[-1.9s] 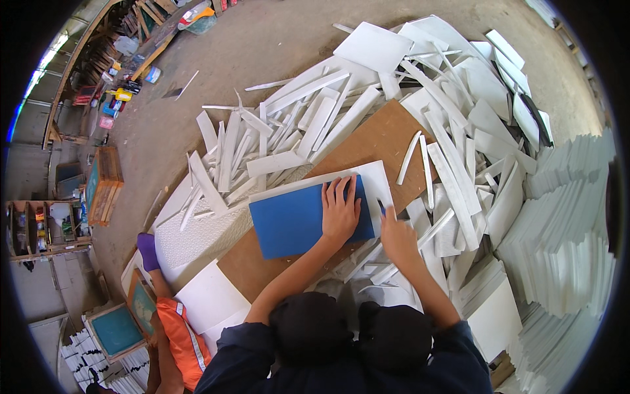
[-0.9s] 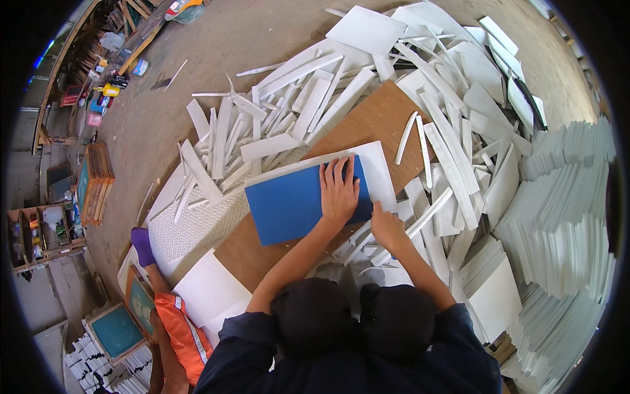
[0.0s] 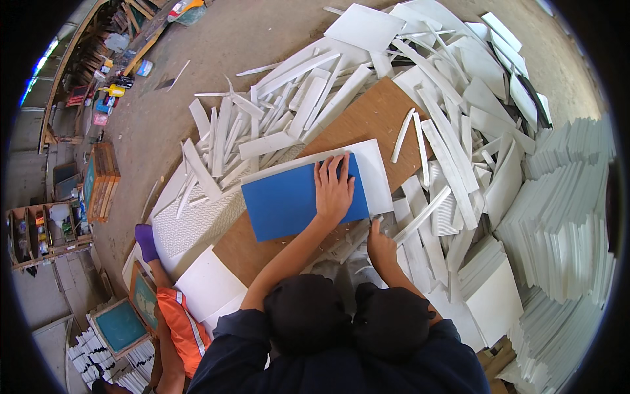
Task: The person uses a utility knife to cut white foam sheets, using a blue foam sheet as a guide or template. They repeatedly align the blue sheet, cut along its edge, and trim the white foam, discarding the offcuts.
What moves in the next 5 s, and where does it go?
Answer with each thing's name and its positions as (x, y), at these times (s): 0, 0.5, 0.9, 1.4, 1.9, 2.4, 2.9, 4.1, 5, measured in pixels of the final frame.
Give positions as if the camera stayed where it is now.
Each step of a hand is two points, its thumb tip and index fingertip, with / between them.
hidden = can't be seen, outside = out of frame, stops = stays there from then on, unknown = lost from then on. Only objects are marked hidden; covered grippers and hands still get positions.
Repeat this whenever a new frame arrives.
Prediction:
blue foam sheet: (304, 199) (302, 197) (291, 209) (275, 205) stops
white foam sheet: (304, 162) (304, 162) (318, 166) (323, 169) (343, 69) (345, 143) (289, 181) (285, 149) (286, 152)
blue utility knife: (373, 221) (402, 217) (399, 197) (419, 177) (520, 212) (403, 266) (404, 213) (384, 161) (378, 157)
left hand: (352, 179)/(346, 155) (351, 180)/(343, 154) (339, 199)/(332, 171) (274, 199)/(255, 181) (286, 159)/(226, 95) (322, 166)/(251, 62) (333, 154)/(322, 130) (370, 149)/(361, 137) (361, 154)/(360, 142)
right hand: (373, 234)/(376, 226) (397, 226)/(403, 223) (383, 199)/(400, 194) (400, 164)/(406, 168) (528, 177)/(517, 172) (422, 244)/(398, 230) (395, 200)/(392, 191) (382, 182)/(391, 176) (377, 174)/(384, 170)

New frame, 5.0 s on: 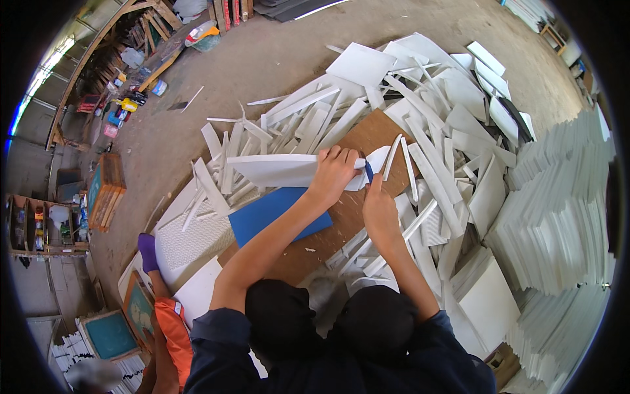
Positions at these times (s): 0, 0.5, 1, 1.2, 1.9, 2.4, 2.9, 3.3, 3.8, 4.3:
white foam sheet: (291, 170) (291, 167) (292, 166) (294, 168) (290, 169) (289, 173) (291, 173) (293, 166) (288, 209) (296, 146)
blue utility knife: (369, 172) (373, 199) (378, 196) (373, 194) (361, 191) (358, 185) (374, 194) (406, 136) (396, 95) (423, 120)
white foam offcut strip: (378, 160) (376, 163) (372, 154) (373, 155) (372, 157) (368, 154) (387, 150) stops
left hand: (355, 171)/(355, 161) (354, 165)/(360, 151) (350, 162)/(365, 151) (349, 167)/(366, 155) (348, 170)/(365, 158) (343, 161)/(360, 149) (333, 152)/(337, 131) (266, 131)/(252, 115) (195, 162)/(183, 142) (232, 180)/(217, 152)
right hand: (369, 186)/(375, 183) (374, 214)/(381, 209) (380, 215)/(386, 213) (375, 212)/(381, 208) (364, 203)/(368, 200) (362, 198)/(365, 195) (374, 205)/(380, 205) (388, 140)/(392, 139) (343, 94)/(376, 96) (406, 113)/(408, 113)

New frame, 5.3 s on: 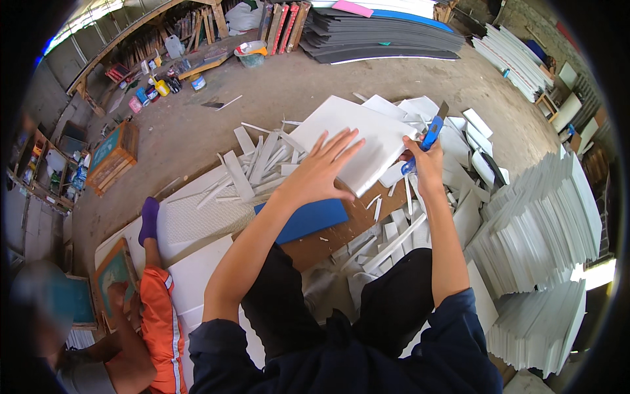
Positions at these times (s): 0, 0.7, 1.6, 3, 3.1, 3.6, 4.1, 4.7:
blue foam sheet: (305, 217) (305, 217) (305, 217) (305, 217) (305, 217) (305, 217) (300, 215) (242, 161)
white foam sheet: (352, 141) (329, 186) (340, 184) (345, 152) (336, 140) (369, 152) (387, 208) (365, 204)
blue utility knife: (430, 135) (408, 133) (430, 130) (405, 143) (419, 142) (430, 166) (436, 217) (419, 207)
left hand: (350, 198)/(365, 144) (351, 142)/(338, 131) (330, 127)/(316, 132) (281, 122)/(274, 123) (262, 125)/(256, 128) (285, 180)/(271, 174) (283, 231)/(250, 222) (216, 190)/(209, 192)
right hand: (405, 137)/(420, 139) (391, 142)/(397, 145) (406, 135)/(417, 137) (386, 155)/(401, 150) (400, 153)/(414, 151) (417, 162)/(424, 163) (426, 215)/(431, 216) (407, 208)/(412, 207)

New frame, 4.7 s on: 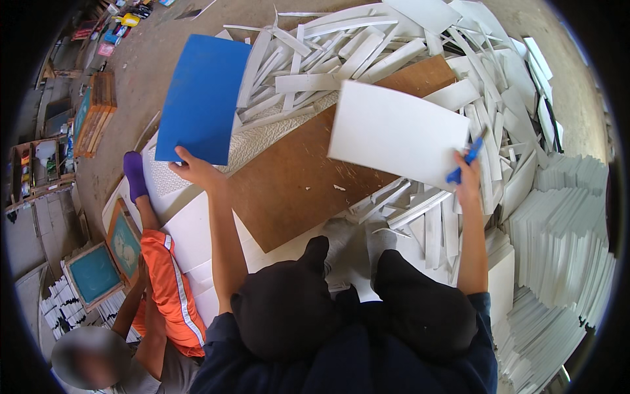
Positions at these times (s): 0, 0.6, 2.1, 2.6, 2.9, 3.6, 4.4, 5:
blue foam sheet: (202, 98) (366, 123) (361, 135) stops
white foam sheet: (399, 132) (360, 164) (361, 98) stops
blue utility knife: (471, 155) (452, 128) (446, 144) (441, 145) (442, 144) (441, 177) (442, 179) (437, 178)
left hand: (178, 145)/(175, 145) (307, 108)/(298, 98) (308, 138)/(295, 118) (316, 142)/(294, 117) (358, 172)/(356, 127) (392, 180)/(406, 142) (406, 177)/(426, 161) (407, 179)/(426, 159)
right hand: (455, 153)/(461, 149) (430, 132)/(441, 128) (427, 151)/(435, 145) (424, 151)/(433, 146) (423, 150)/(432, 145) (424, 176)/(432, 178) (421, 177)/(431, 178) (417, 174)/(429, 172)

